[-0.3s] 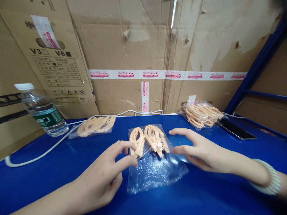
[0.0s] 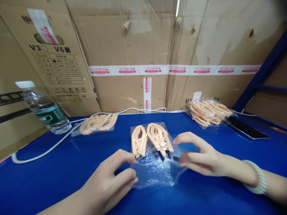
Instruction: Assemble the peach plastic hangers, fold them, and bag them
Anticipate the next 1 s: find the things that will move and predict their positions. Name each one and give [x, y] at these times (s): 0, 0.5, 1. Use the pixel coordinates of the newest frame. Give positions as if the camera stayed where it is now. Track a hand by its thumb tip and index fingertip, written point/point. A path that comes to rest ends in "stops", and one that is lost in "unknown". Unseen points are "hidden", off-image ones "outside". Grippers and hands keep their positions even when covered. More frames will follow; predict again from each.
left hand: [129, 172]/[133, 180] [128, 157]/[127, 153] [131, 165]/[134, 170]
right hand: [184, 162]/[182, 163] [176, 151]/[187, 159] [174, 158]/[179, 162]

